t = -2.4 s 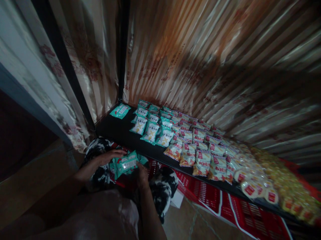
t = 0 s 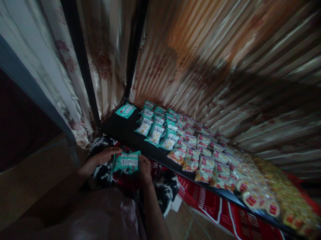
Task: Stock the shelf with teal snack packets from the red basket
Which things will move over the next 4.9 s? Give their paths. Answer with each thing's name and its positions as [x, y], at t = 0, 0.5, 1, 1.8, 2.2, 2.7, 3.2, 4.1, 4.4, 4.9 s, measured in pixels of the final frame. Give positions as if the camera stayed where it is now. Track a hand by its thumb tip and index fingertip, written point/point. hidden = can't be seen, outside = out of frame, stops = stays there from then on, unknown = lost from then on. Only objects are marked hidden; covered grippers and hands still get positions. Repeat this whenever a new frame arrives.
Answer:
teal snack packet: [127, 161] [128, 152] [126, 149] [124, 150] [124, 152] [126, 151] [126, 149] stops
left hand: [122, 151]/[123, 152] [117, 146]/[123, 146] [122, 148]/[124, 146] [122, 143]/[123, 143] [122, 143]/[124, 144] [122, 143]/[124, 142] [121, 141]/[120, 141] [117, 143]/[120, 144] [123, 146]/[125, 144] [126, 149]/[126, 146]
right hand: [139, 156]/[138, 162] [140, 155]/[138, 161] [137, 157]/[134, 161] [133, 154]/[131, 150] [126, 157]/[125, 152] [124, 162]/[128, 151] [123, 163]/[131, 150] [124, 165]/[127, 150] [125, 167]/[124, 151] [120, 168]/[122, 153]

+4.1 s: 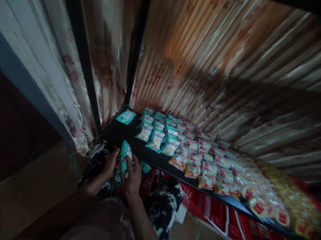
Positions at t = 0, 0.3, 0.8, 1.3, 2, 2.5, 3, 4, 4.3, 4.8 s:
teal snack packet: [125, 155] [126, 153] [126, 154] [127, 156] [134, 158] [135, 157] [137, 155] [143, 147] [144, 144] [147, 145]
left hand: [118, 149]/[121, 151] [124, 153]/[125, 151] [127, 155]/[127, 152] [127, 157]/[127, 153] [133, 159]/[131, 153] [134, 157]/[131, 155] [136, 155]/[133, 152] [142, 149]/[140, 144] [142, 145]/[140, 139] [145, 146]/[142, 141]
right hand: [125, 173]/[128, 157] [126, 175]/[124, 157] [121, 176]/[123, 160] [128, 169]/[133, 160] [134, 166]/[135, 159] [135, 166]/[136, 159] [138, 166]/[141, 158] [143, 157]/[146, 150] [144, 152]/[148, 146] [147, 153]/[151, 147]

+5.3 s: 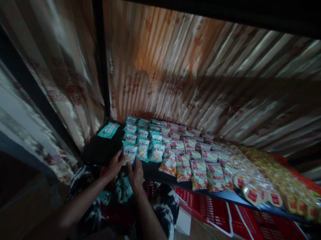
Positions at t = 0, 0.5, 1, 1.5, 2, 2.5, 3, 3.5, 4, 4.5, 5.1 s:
teal snack packet: [129, 153] [128, 152] [137, 157] [153, 162] [155, 162] [151, 160] [137, 157] [117, 148] [115, 139] [123, 143] [128, 147]
left hand: [127, 155]/[124, 150] [126, 154]/[123, 150] [133, 160]/[131, 153] [148, 166]/[145, 158] [150, 166]/[147, 158] [146, 165]/[143, 157] [132, 162]/[130, 155] [113, 153]/[112, 147] [111, 143]/[110, 138] [118, 149]/[117, 143] [124, 155]/[121, 146]
right hand: [130, 163]/[135, 155] [129, 161]/[134, 155] [138, 167]/[143, 160] [153, 173]/[157, 166] [154, 173]/[159, 166] [151, 171]/[154, 164] [137, 168]/[142, 161] [118, 159]/[123, 151] [114, 152]/[120, 142] [121, 157]/[128, 147] [127, 160]/[133, 151]

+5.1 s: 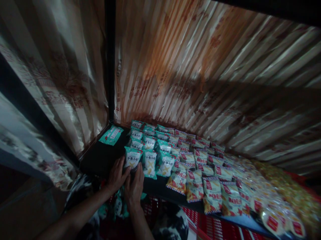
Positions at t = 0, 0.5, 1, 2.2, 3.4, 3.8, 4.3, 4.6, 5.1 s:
left hand: [128, 168]/[125, 156] [129, 171]/[124, 156] [131, 166]/[125, 152] [131, 167]/[127, 154] [120, 160]/[122, 154] [117, 164]/[121, 160] [105, 152]/[109, 149] [104, 149]/[108, 145] [104, 149]/[110, 145]
right hand: [131, 175]/[139, 164] [141, 176]/[147, 166] [145, 168]/[154, 159] [143, 163]/[154, 156] [139, 189]/[142, 178] [123, 195]/[121, 182] [112, 172]/[110, 162] [113, 157]/[113, 148] [113, 148]/[112, 143]

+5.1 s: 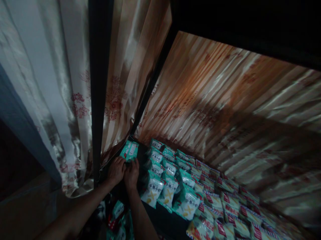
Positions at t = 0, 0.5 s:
left hand: [123, 165]/[128, 162] [121, 162]/[119, 151]
right hand: [131, 167]/[130, 160] [135, 161]/[133, 155]

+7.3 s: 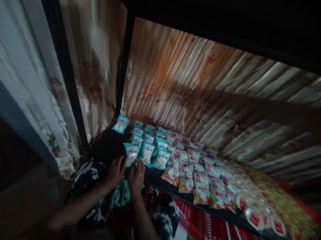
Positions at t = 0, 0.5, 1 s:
left hand: [124, 165]/[124, 157] [128, 160]/[128, 151] [128, 163]/[127, 152]

